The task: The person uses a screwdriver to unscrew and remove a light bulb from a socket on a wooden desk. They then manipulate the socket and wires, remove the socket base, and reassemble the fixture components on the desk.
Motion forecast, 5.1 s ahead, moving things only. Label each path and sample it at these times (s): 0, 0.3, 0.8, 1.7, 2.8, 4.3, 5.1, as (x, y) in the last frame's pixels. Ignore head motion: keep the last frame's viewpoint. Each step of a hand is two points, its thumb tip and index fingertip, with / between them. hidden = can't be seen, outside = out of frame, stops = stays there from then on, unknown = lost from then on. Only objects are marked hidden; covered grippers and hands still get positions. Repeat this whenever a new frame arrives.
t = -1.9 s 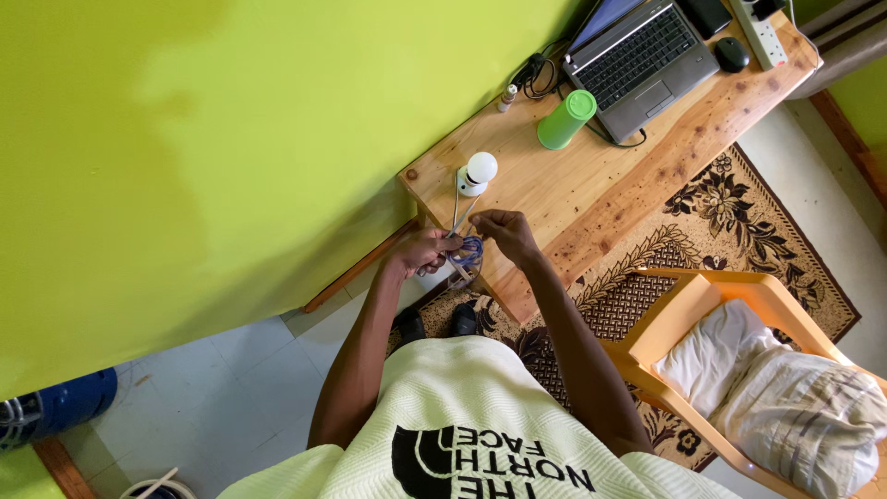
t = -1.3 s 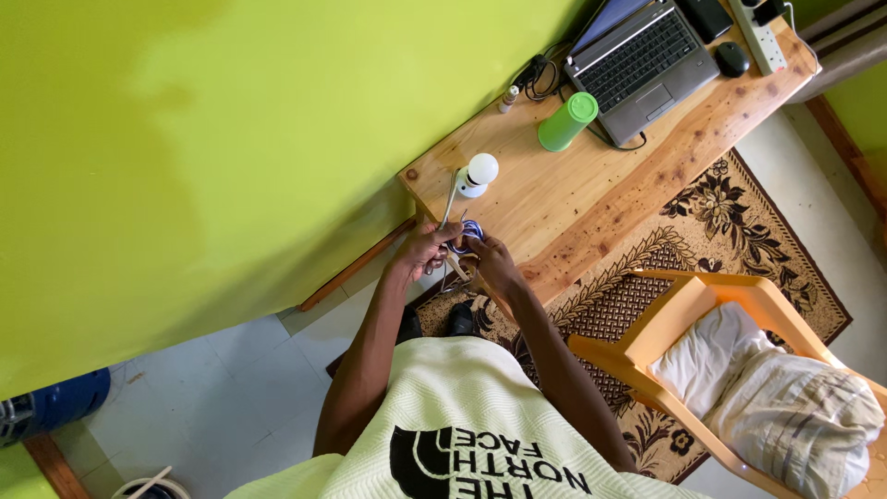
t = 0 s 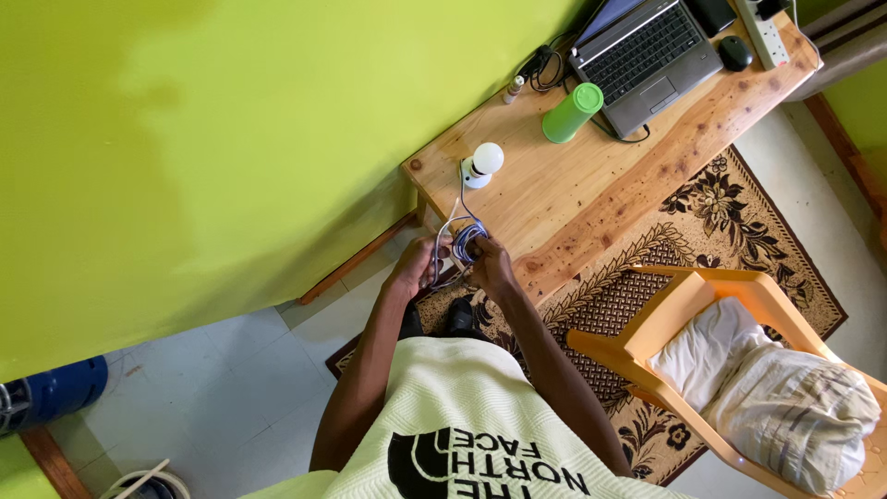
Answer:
slim metal screwdriver: (441, 231) (422, 226) (381, 241) (384, 276) hidden (358, 296) hidden
blue and white electrical wire: (467, 245) (464, 244) (472, 238) (491, 251) (487, 237) (475, 249) (473, 286)
left hand: (452, 240)/(446, 255) (442, 230)/(441, 241) (400, 240)/(401, 243) (414, 286)/(392, 275) (471, 226)/(455, 198) (374, 305)/(376, 317) (413, 292)/(414, 289)
right hand: (478, 236)/(471, 236) (479, 237)/(475, 240) (484, 231)/(471, 230) (499, 247)/(492, 238) (503, 219)/(493, 234) (496, 231)/(482, 246) (495, 258)/(478, 275)

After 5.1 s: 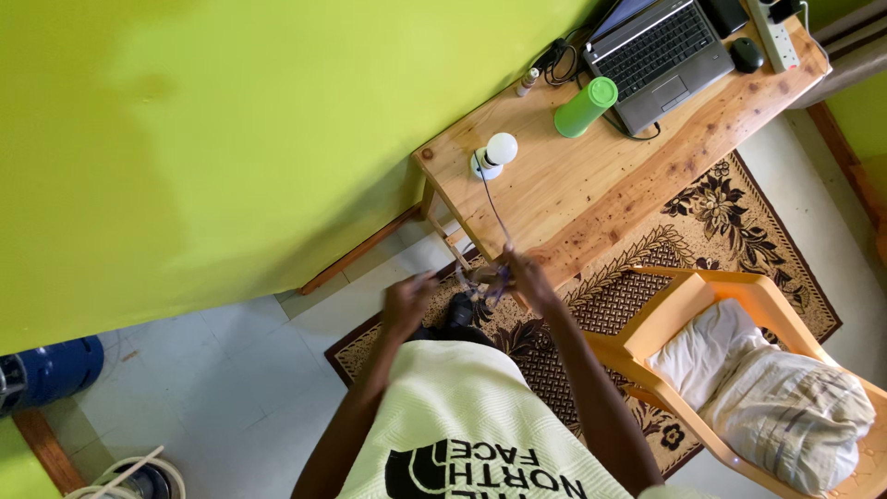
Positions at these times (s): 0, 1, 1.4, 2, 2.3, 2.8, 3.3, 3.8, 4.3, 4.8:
slim metal screwdriver: hidden (456, 258) (430, 281) (462, 217) (430, 248) (420, 200) (457, 229) (415, 205) (457, 231) (394, 234)
blue and white electrical wire: (488, 277) (475, 237) (469, 244) (471, 220) (465, 223) (473, 221) (476, 208) (469, 222) (464, 209) (470, 222)
left hand: (427, 282)/(427, 279) (473, 265)/(471, 275) (445, 295)/(449, 304) (471, 220)/(459, 224) (452, 263)/(452, 267) (433, 205)/(429, 220) (473, 246)/(471, 255) (432, 207)/(428, 220) (470, 247)/(468, 262) (420, 231)/(421, 242)
right hand: (511, 249)/(492, 267) (485, 214)/(470, 220) (483, 196)/(478, 203) (470, 202)/(451, 219) (481, 192)/(456, 196) (472, 190)/(457, 214) (490, 184)/(468, 187) (472, 195)/(459, 215) (475, 191)/(451, 192) (475, 200)/(458, 213)

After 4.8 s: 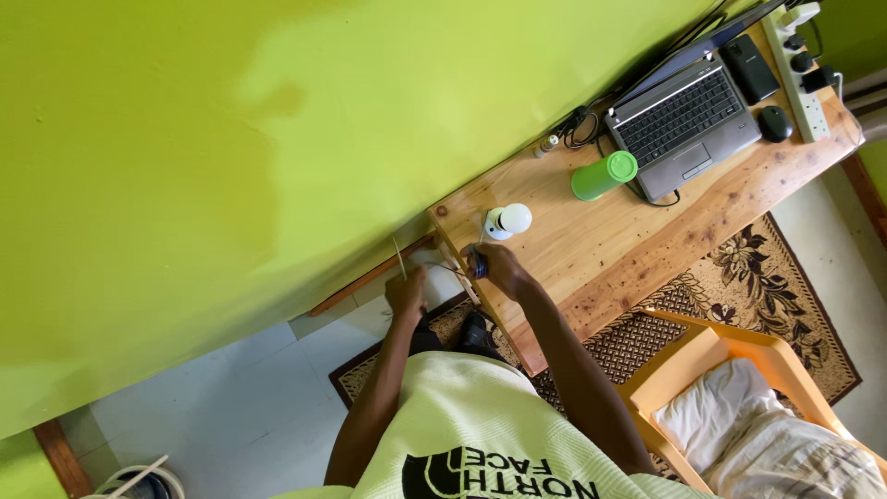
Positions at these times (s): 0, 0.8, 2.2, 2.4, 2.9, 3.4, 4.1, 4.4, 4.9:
slim metal screwdriver: (402, 266) (445, 275) (426, 248) (454, 224) (448, 223) (442, 222) (462, 242) (431, 224) (435, 185)
blue and white electrical wire: (477, 262) (478, 251) (475, 255) (472, 260) (485, 246) (476, 253) (474, 223) (470, 230) (457, 218)
left hand: (427, 266)/(427, 276) (463, 286)/(459, 298) (441, 259)/(432, 271) (462, 239)/(449, 243) (478, 297)/(481, 308) (462, 240)/(445, 248) (471, 255)/(465, 263) (450, 243)/(433, 246) (446, 195)/(440, 198)
right hand: (483, 242)/(466, 253) (486, 236)/(469, 235) (483, 237)/(474, 248) (477, 243)/(467, 256) (493, 229)/(475, 229) (476, 234)/(463, 245) (491, 215)/(473, 210) (484, 215)/(466, 213) (469, 209)/(453, 217)

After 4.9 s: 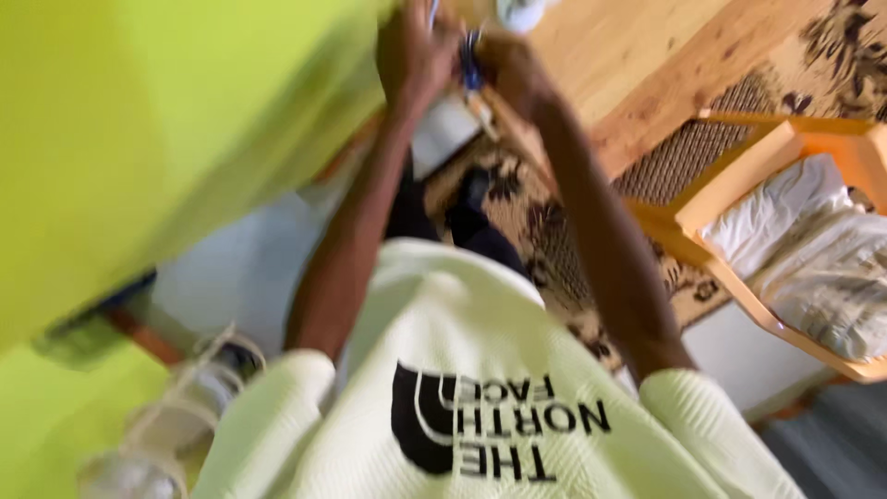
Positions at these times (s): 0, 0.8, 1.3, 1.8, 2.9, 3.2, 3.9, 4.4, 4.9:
slim metal screwdriver: (432, 12) (479, 78) (426, 62) (451, 59) (456, 43) (457, 35) (466, 33) (501, 34) outside
blue and white electrical wire: (471, 60) (523, 80) (506, 79) (499, 83) (481, 64) (477, 61) (481, 63) (501, 61) (528, 63)
left hand: (451, 27)/(443, 33) (495, 90)/(496, 98) (450, 88)/(470, 88) (486, 74)/(481, 73) (485, 69)/(475, 73) (471, 66)/(472, 70) (485, 56)/(471, 55) (488, 53)/(482, 39) (525, 2)/(518, 7)
right hand: (486, 42)/(464, 60) (552, 49)/(534, 65) (539, 56)/(514, 66) (534, 56)/(520, 70) (501, 30)/(486, 63) (499, 32)/(477, 65) (509, 27)/(481, 57) (524, 29)/(496, 56) (552, 47)/(528, 63)

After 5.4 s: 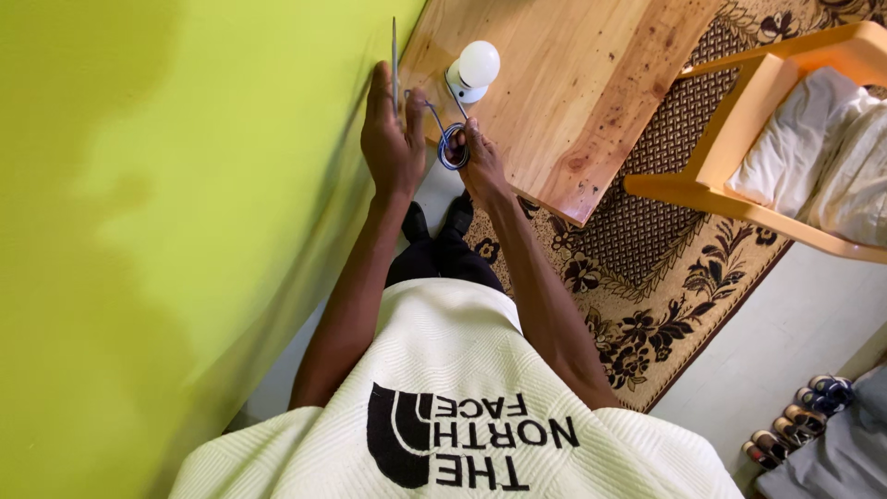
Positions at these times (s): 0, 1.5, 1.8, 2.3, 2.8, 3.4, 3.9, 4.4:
slim metal screwdriver: (395, 83) (391, 155) (394, 153) (395, 144) (405, 145) (419, 140) (418, 125) (411, 127)
blue and white electrical wire: (453, 146) (439, 138) (439, 144) (427, 143) (425, 144) (418, 134) (423, 133) (429, 137)
left hand: (417, 93)/(384, 67) (425, 153)/(417, 152) (422, 156)/(425, 161) (426, 147)/(424, 149) (431, 160)/(422, 166) (417, 141)/(401, 120) (413, 137)/(399, 120) (411, 135)/(400, 128)
right hand: (478, 121)/(463, 143) (448, 136)/(446, 134) (451, 133)/(446, 139) (440, 139)/(431, 149) (436, 134)/(426, 141) (422, 131)/(416, 135) stops

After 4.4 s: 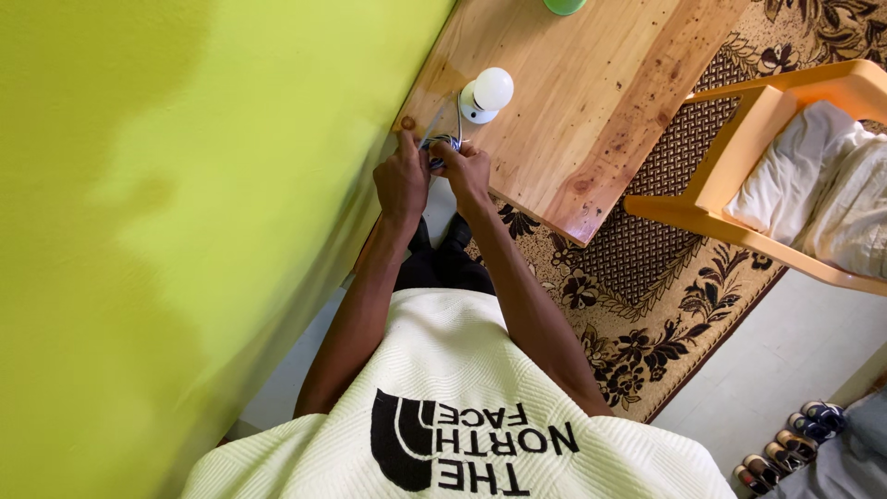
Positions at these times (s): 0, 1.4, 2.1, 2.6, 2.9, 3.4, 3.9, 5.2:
slim metal screwdriver: (424, 140) (411, 153) (420, 146) (422, 156) (427, 166) (411, 153) (403, 127) (420, 150)
blue and white electrical wire: (441, 150) (448, 159) (449, 162) (450, 157) (448, 161) (448, 160) (442, 168) (448, 163)
left hand: (423, 148)/(413, 141) (420, 164)/(413, 168) (429, 152)/(435, 161) (439, 163)/(439, 170) (442, 169)/(441, 171) (444, 158)/(434, 161) (423, 138)/(424, 145) (449, 160)/(442, 168)
right hand: (439, 143)/(434, 149) (444, 147)/(440, 153) (449, 157)/(441, 152) (448, 156)/(441, 149) (457, 158)/(448, 160) (461, 151)/(453, 154) (449, 167)/(439, 167) (456, 158)/(447, 161)

